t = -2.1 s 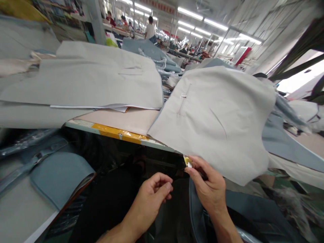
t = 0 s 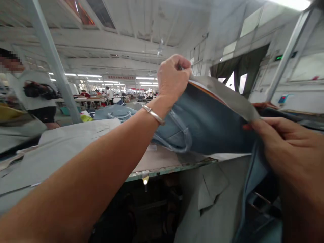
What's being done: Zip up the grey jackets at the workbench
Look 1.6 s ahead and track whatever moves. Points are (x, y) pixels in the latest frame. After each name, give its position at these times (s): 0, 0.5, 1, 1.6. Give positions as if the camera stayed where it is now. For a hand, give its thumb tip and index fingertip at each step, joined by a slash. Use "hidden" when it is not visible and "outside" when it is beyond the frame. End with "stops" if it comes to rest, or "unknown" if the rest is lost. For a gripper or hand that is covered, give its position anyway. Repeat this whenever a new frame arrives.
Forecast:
grey-lined blue zippered fabric piece: (218, 125) outside hidden outside

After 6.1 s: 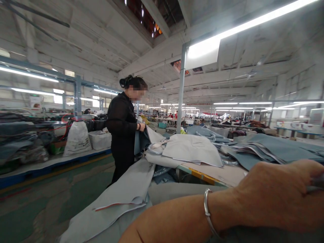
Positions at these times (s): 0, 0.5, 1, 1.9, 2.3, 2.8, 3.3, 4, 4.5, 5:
grey-lined blue zippered fabric piece: hidden hidden outside outside outside (269, 229) (262, 218) (260, 216) stops

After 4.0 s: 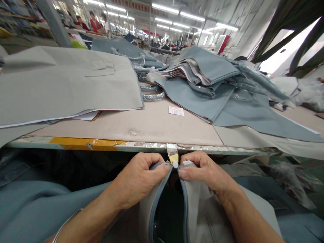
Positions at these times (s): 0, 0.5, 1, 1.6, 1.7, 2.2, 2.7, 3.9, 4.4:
grey-lined blue zippered fabric piece: (175, 209) (176, 209) (176, 207) (178, 204) (178, 204) (179, 201) (174, 193) stops
left hand: (171, 165)/(161, 177) (173, 163)/(164, 176) (175, 163)/(166, 175) (175, 160)/(168, 174) (174, 159)/(168, 174) (173, 157)/(167, 171) (178, 161)/(166, 169) (177, 167)/(166, 171) (177, 163)/(169, 170)
right hand: (179, 176)/(189, 179) (178, 172)/(187, 175) (178, 171)/(187, 175) (178, 170)/(187, 172) (178, 169)/(186, 171) (179, 160)/(188, 168) (178, 163)/(186, 170) (179, 169)/(188, 172) (178, 164)/(186, 170)

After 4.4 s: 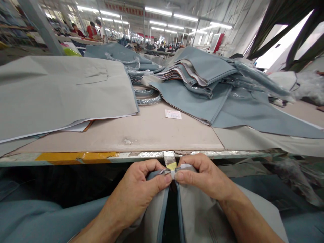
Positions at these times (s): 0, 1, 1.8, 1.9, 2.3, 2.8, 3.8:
grey-lined blue zippered fabric piece: (175, 213) (173, 208) (172, 205) (173, 206) (174, 211) (175, 212) (175, 206)
right hand: (176, 177)/(185, 181) (175, 172)/(186, 179) (176, 187)/(186, 184) (177, 190)/(188, 185) (177, 195)/(185, 190) (178, 195)/(184, 190) (177, 186)/(188, 184)

